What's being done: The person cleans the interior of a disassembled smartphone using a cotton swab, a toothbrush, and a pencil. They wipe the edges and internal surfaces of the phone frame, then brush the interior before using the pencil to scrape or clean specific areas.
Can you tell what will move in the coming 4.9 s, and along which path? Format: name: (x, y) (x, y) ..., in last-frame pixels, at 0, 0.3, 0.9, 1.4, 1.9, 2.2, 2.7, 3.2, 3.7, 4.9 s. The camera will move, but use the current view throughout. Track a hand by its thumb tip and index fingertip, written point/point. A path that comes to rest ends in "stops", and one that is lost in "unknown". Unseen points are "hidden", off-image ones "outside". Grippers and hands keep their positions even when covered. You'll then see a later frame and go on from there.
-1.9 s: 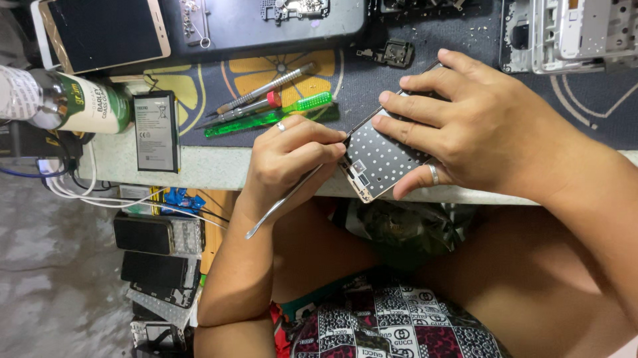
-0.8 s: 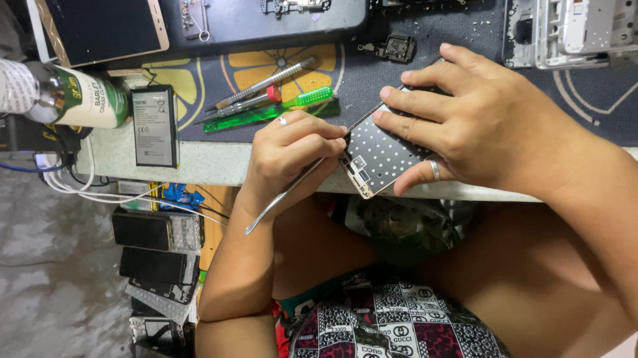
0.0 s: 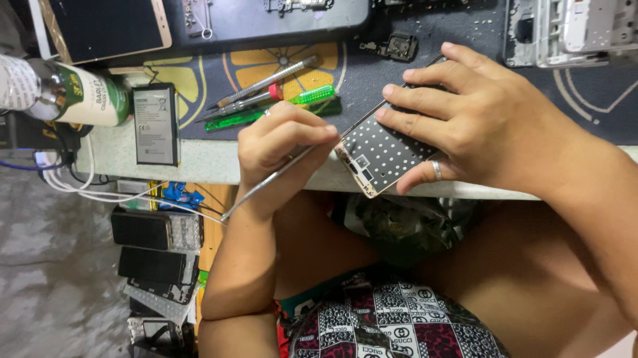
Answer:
thin metal pry tool: (274, 176) (280, 181) (294, 186) (295, 190) (298, 188) (295, 189) (300, 184) (297, 185) (295, 188) (300, 188)
left hand: (338, 141)/(330, 134) (338, 151)/(333, 144) (347, 156)/(340, 150) (345, 144)/(337, 149) (346, 146)/(341, 146) (346, 145)/(340, 147) (351, 145)/(348, 144) stops

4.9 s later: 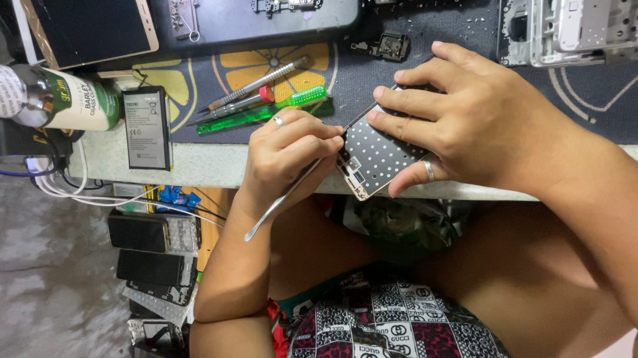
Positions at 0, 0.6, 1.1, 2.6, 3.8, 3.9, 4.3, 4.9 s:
gold phone frame with dotted black plate: (394, 142) (393, 145) (391, 145) (392, 144) (371, 141) (380, 143) (439, 74) (388, 121)
thin metal pry tool: (289, 190) (291, 189) (300, 188) (301, 185) (255, 160) (259, 166) (293, 180) (274, 180)
left hand: (339, 150)/(333, 145) (345, 146)/(336, 147) (342, 146)/(342, 142) (352, 131)/(344, 141) (313, 132)/(308, 119) (316, 136)/(317, 121) (355, 145)/(350, 132) (335, 142)/(337, 129)
right hand: (399, 195)/(378, 115) (399, 195)/(378, 117) (401, 194)/(378, 116) (401, 196)/(381, 117) (366, 126)/(369, 108) (368, 123)/(369, 112) (374, 124)/(377, 109) (499, 74)/(500, 77)

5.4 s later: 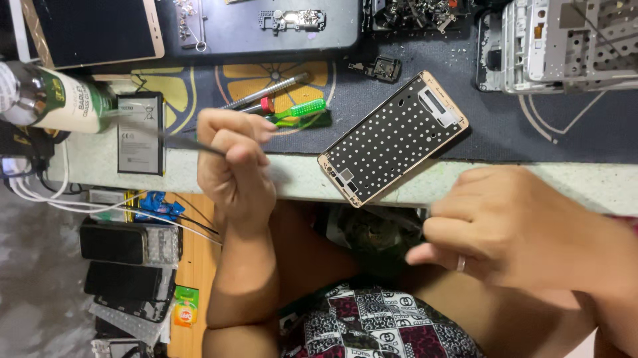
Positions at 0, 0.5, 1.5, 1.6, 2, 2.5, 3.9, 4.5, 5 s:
gold phone frame with dotted black plate: (393, 138) (393, 138) (388, 147) (387, 150) (387, 150) (402, 144) (405, 143) (377, 164) (396, 162)
thin metal pry tool: (189, 142) (241, 92) (254, 87) stops
green toothbrush: (281, 115) (281, 115) (294, 158) (301, 157) (319, 149) (399, 115) (405, 84) (273, 136) (325, 155)
left hand: (249, 146)/(267, 149) (243, 102)/(225, 98) (277, 181)/(286, 158) (290, 165)/(303, 146) (296, 163)/(310, 148) (365, 136)/(362, 133) (382, 102)/(383, 105) (264, 157)/(267, 134) (306, 176)/(320, 159)
right hand: (471, 248)/(418, 220) (456, 196)/(453, 190) (419, 183)/(385, 156) (420, 188)/(382, 158) (422, 188)/(390, 160) (424, 190)/(395, 167) (410, 187)/(393, 161) (390, 196)/(372, 139) (390, 202)/(390, 136)

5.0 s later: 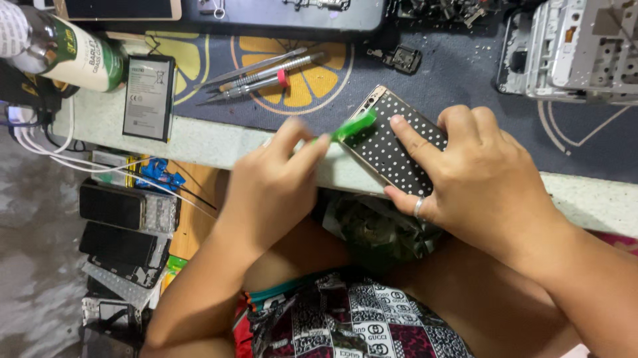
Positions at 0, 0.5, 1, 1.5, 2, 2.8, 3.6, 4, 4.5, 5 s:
green toothbrush: (329, 137) (271, 139) (332, 105) (364, 75) (391, 92) (371, 87) (347, 93) (351, 88) (409, 89) (398, 95)
left hand: (307, 158)/(323, 141) (255, 176)/(266, 159) (300, 133)/(310, 122) (360, 91)/(355, 69) (355, 95)/(353, 95) (355, 108)/(344, 89) (309, 119)/(332, 71) (340, 109)/(345, 69) (381, 97)/(375, 93) (382, 107)/(369, 98)

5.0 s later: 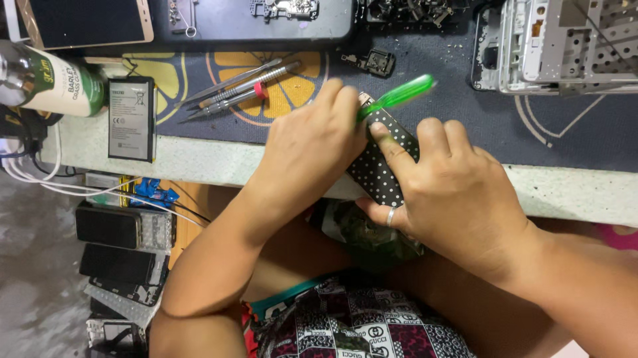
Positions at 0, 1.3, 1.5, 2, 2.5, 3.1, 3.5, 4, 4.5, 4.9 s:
gold phone frame with dotted black plate: (385, 161) (378, 151) (390, 157) (394, 140) (411, 121) (406, 119) (409, 122) (410, 133) (422, 147) (433, 155)
green toothbrush: (373, 106) (286, 152) (288, 147) (341, 190) (346, 180) (397, 194) (339, 208) (298, 113) (296, 106) (276, 91)
left hand: (359, 119)/(344, 111) (265, 184)/(274, 142) (273, 177)/(283, 160) (329, 223)/(337, 183) (338, 208)/(348, 205) (361, 208)/(384, 195) (325, 217)/(332, 211) (285, 122)/(295, 110) (273, 103)/(269, 85) (265, 96)/(255, 93)
right hand: (370, 210)/(381, 128) (371, 201)/(387, 122) (381, 166)/(392, 114) (402, 118)/(402, 97) (426, 97)/(431, 82) (422, 96)/(426, 89) (424, 97)/(428, 93) (421, 112)/(420, 100) (412, 148)/(433, 110) (420, 156)/(443, 116)

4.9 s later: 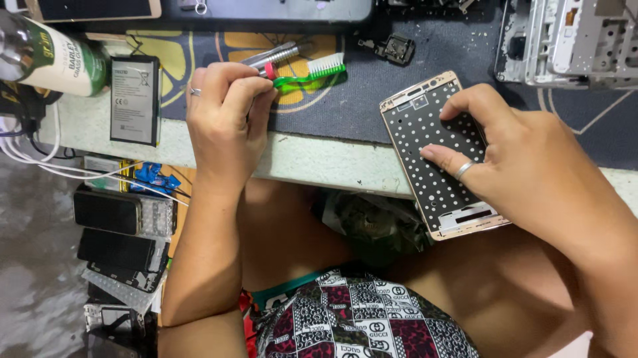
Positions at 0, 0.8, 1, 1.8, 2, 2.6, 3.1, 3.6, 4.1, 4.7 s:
gold phone frame with dotted black plate: (445, 155) (450, 155) (446, 157) (439, 146) (441, 147) (442, 146) (433, 141) (429, 145) (425, 141) (428, 137)
small screwdriver with red cap: (265, 72) (265, 72) (240, 75) (151, 29) (219, 31) (265, 78) stops
silver pencil-like craft knife: (278, 58) (278, 58) (278, 58) (278, 58) (278, 58) (262, 61) (262, 53) (308, 144) (342, 159) (358, 143)
left hand: (274, 87)/(265, 84) (211, 79)/(205, 76) (226, 89)/(221, 84) (195, 49)/(170, 9) (223, 66)/(211, 48) (243, 72)/(242, 68) (239, 63)/(232, 56) (330, 131)/(330, 117) (356, 157)/(345, 147) (371, 138)/(355, 140)
right hand: (432, 155)/(457, 115) (438, 155)/(461, 112) (435, 155)/(456, 113) (428, 174)/(461, 95) (432, 175)/(463, 96) (434, 176)/(464, 97) (421, 188)/(452, 93) (413, 205)/(425, 100) (407, 190)/(428, 98) (412, 186)/(427, 99)

